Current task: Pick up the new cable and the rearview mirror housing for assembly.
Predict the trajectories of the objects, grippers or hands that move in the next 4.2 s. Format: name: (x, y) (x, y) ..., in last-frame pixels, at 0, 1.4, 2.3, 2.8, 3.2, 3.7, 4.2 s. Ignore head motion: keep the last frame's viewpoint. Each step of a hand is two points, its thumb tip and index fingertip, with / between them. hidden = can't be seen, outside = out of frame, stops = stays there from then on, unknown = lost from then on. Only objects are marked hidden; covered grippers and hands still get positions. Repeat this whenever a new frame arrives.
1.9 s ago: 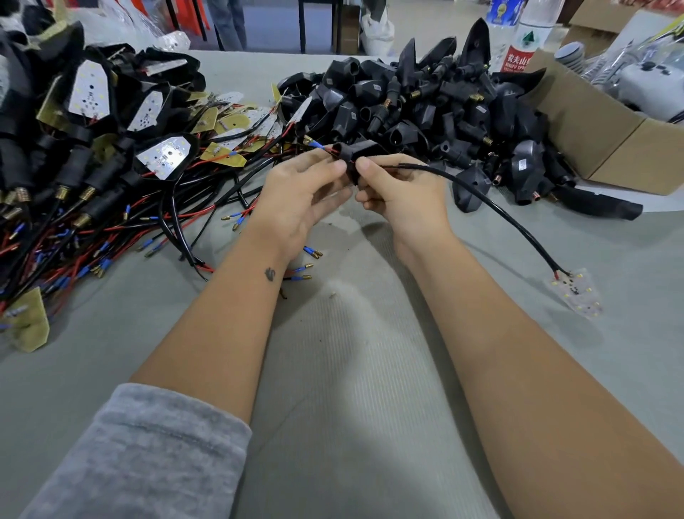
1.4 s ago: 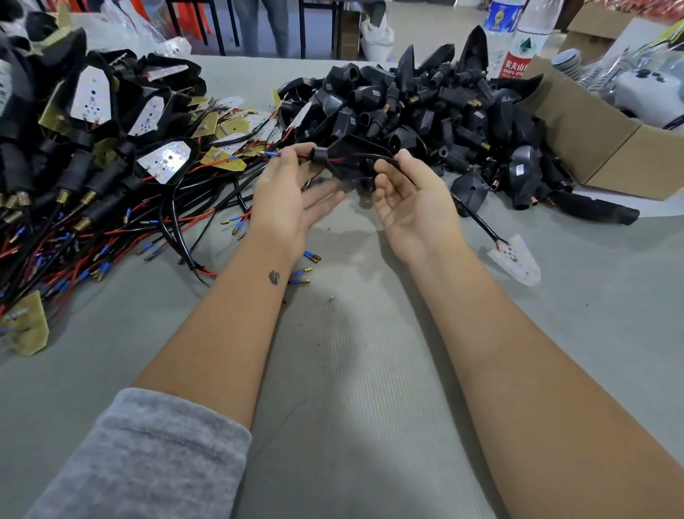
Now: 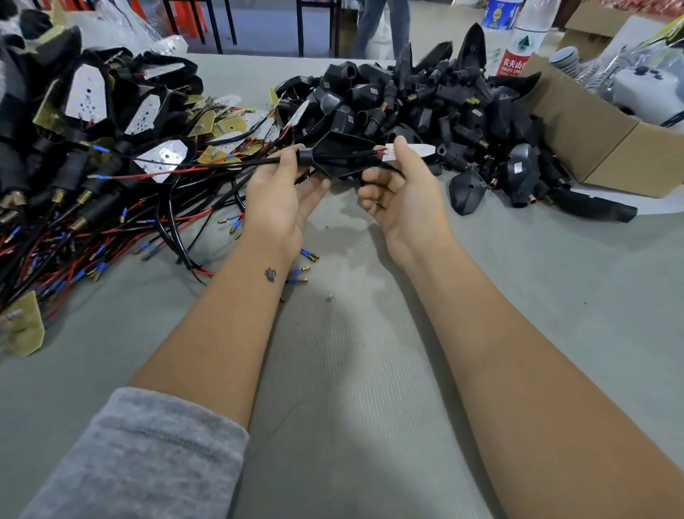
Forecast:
black pointed mirror housing: (342, 155) (344, 173) (353, 251) (363, 262) (378, 282) (383, 291) (388, 287)
black cable with white LED board: (251, 163) (215, 136) (347, 142) (371, 121) (299, 149) (282, 184) (280, 205)
left hand: (289, 152)/(302, 154) (309, 156)/(327, 155) (360, 190)/(364, 210) (371, 192)/(360, 174) (276, 140)/(314, 146) (245, 154)/(265, 149) (222, 155)/(237, 151)
right hand: (389, 144)/(374, 158) (357, 175)/(359, 192) (355, 171)/(345, 181) (367, 164)/(359, 176) (332, 192)/(325, 201) (314, 218)/(322, 233) (326, 219)/(336, 239)

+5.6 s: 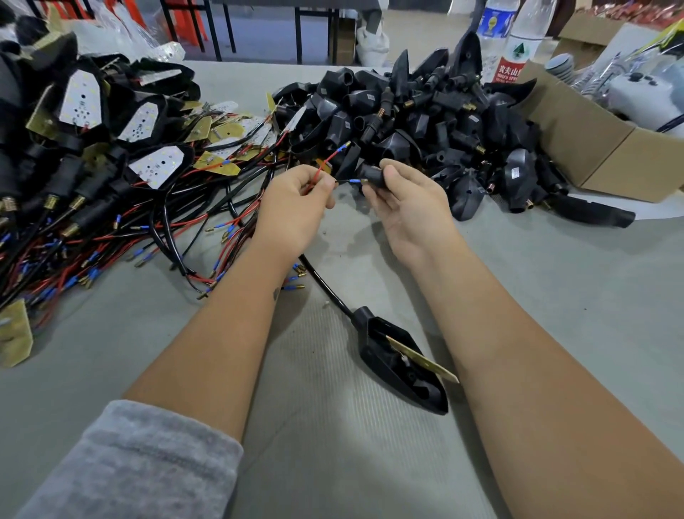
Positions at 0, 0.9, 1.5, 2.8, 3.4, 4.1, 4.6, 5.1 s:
black pointed mirror housing: (401, 364) (403, 369) (404, 373) (405, 390) (403, 388) (383, 378) (379, 397) (376, 402)
black cable with white LED board: (310, 268) (308, 269) (310, 272) (312, 280) (317, 273) (307, 274) (319, 269) (328, 263)
black mounting stem with brass thread: (371, 174) (395, 177) (384, 180) (341, 190) (340, 177) (332, 178) (346, 178) (348, 184)
left hand: (326, 173)/(337, 185) (327, 170)/(333, 180) (339, 179)/(343, 189) (319, 168)/(342, 177) (316, 166)/(327, 182) (306, 165)/(318, 180) (318, 171)/(333, 179) (269, 135)/(291, 132)
right hand: (382, 171)/(377, 166) (407, 166)/(402, 170) (391, 169)/(391, 169) (345, 180)/(355, 165) (384, 160)/(355, 156) (378, 168)/(372, 168) (366, 172)/(355, 157) (374, 176)/(360, 165)

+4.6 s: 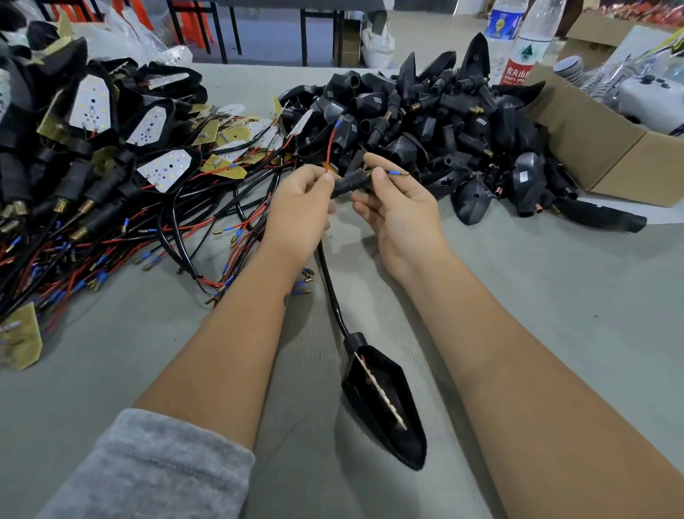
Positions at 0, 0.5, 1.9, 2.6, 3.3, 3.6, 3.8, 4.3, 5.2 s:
black cable with white LED board: (325, 273) (335, 267) (360, 257) (356, 254) (359, 255) (354, 254) (356, 256) (358, 254) (365, 256)
black mounting stem with brass thread: (353, 182) (355, 187) (370, 176) (366, 178) (363, 180) (367, 177) (365, 179) stops
left hand: (325, 175)/(340, 183) (276, 139)/(299, 136) (329, 175)/(333, 187) (327, 173)/(332, 189) (337, 180)/(342, 186) (321, 166)/(325, 167) (327, 168)/(330, 172) (330, 167)/(338, 166) (335, 180)/(343, 178)
right hand: (373, 176)/(362, 160) (381, 180)/(367, 169) (397, 174)/(385, 163) (394, 180)/(382, 167) (391, 176)/(377, 169) (395, 179)/(382, 171) (393, 179)/(381, 173) (390, 181)/(380, 173) (370, 174)/(371, 171)

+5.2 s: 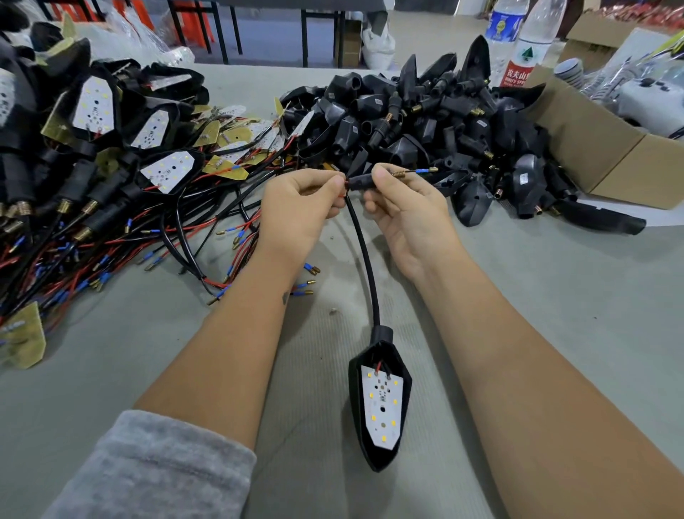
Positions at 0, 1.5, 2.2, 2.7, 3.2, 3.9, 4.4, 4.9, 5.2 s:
black pointed mirror housing: (379, 401) (379, 403) (378, 405) (313, 372) (307, 377) (293, 415) (290, 386) (288, 370) (293, 374)
black cable with white LED board: (366, 257) (359, 258) (360, 261) (319, 264) (308, 274) (321, 253) (337, 246) (313, 249) (308, 259)
black mounting stem with brass thread: (363, 182) (375, 175) (384, 178) (388, 180) (371, 183) (373, 192) (395, 184) (380, 197) (374, 188)
left hand: (336, 181)/(344, 179) (346, 186)/(350, 175) (371, 204)/(362, 178) (347, 197)/(361, 185) (344, 176)/(358, 191) (354, 183)/(363, 218) (359, 209)/(364, 216) (350, 205)/(363, 201) (356, 190)/(368, 208)
right hand: (371, 176)/(372, 173) (373, 181)/(372, 172) (380, 172)/(383, 178) (385, 173)/(384, 177) (395, 162)/(363, 168) (405, 165)/(380, 176) (433, 162)/(407, 173) (425, 156)/(403, 171) (403, 161)/(377, 174)

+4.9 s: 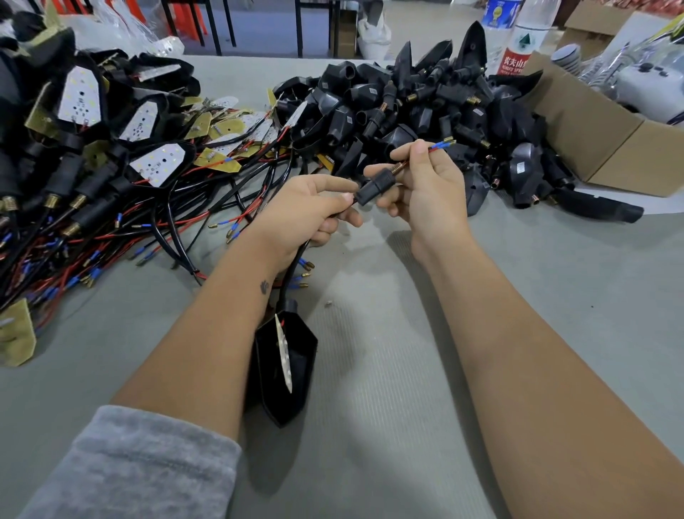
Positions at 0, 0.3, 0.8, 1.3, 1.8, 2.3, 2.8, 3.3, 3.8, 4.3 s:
black pointed mirror housing: (284, 364) (289, 368) (288, 327) (302, 276) (312, 255) (306, 248) (307, 246) (324, 208) (341, 188) (340, 189)
black cable with white LED board: (308, 242) (302, 252) (330, 216) (393, 160) (409, 156) (398, 151) (400, 137) (449, 139) (484, 150) (484, 144)
black mounting stem with brass thread: (375, 187) (368, 178) (369, 185) (362, 183) (359, 186) (354, 186) (350, 182) (383, 168) (408, 165) (407, 162)
left hand: (344, 196)/(357, 192) (351, 181)/(362, 199) (354, 188)/(366, 208) (346, 186)/(361, 206) (343, 187)/(357, 210) (338, 190)/(350, 212) (301, 146)/(324, 166) (333, 154)/(342, 154) (334, 166)/(333, 171) (329, 173)/(321, 191)
right hand: (420, 145)/(397, 160) (397, 150)/(371, 164) (450, 142)/(423, 151) (416, 146)/(399, 154) (409, 155)/(392, 159) (363, 159)/(356, 158) (328, 210)/(341, 180) (351, 180)/(377, 162) (375, 170)/(403, 161) (375, 168)/(404, 157)

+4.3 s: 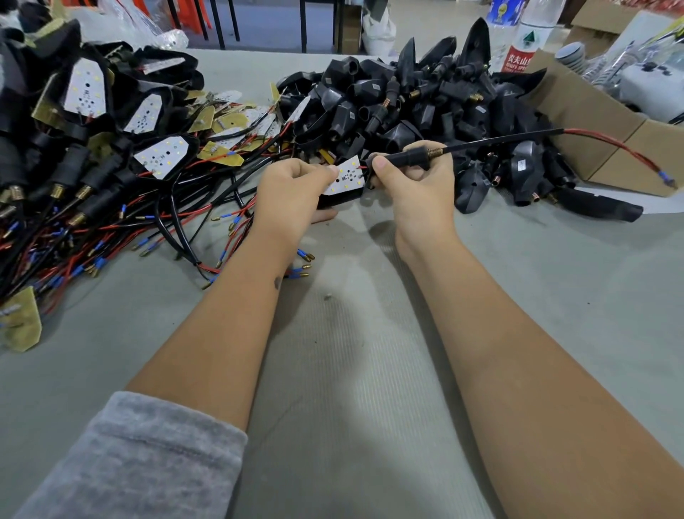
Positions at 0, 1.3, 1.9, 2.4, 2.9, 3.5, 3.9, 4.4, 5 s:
black pointed mirror housing: (342, 184) (292, 150) (183, 117) outside outside outside stops
black cable with white LED board: (486, 141) (440, 166) (345, 166) (129, 186) outside outside outside outside hidden
black mounting stem with brass thread: (409, 158) (362, 158) (256, 148) (57, 109) outside outside stops
black cable with LED board and blue terminals: hidden hidden hidden hidden hidden hidden (269, 172) (241, 93) (374, 168)
left hand: (332, 169)/(323, 186) (272, 142)/(286, 149) (250, 159)/(258, 152) (60, 73)/(63, 70) outside (286, 191)/(284, 170) (261, 177)/(259, 177) (223, 107)/(233, 107) (329, 151)/(320, 188)
right hand: (377, 164)/(406, 154) (411, 152)/(385, 163) (305, 155)/(283, 157) (68, 168)/(50, 122) (175, 199)/(158, 191) (316, 215)/(309, 216) (315, 205)/(309, 215) (330, 188)/(314, 199) (417, 139)/(400, 150)

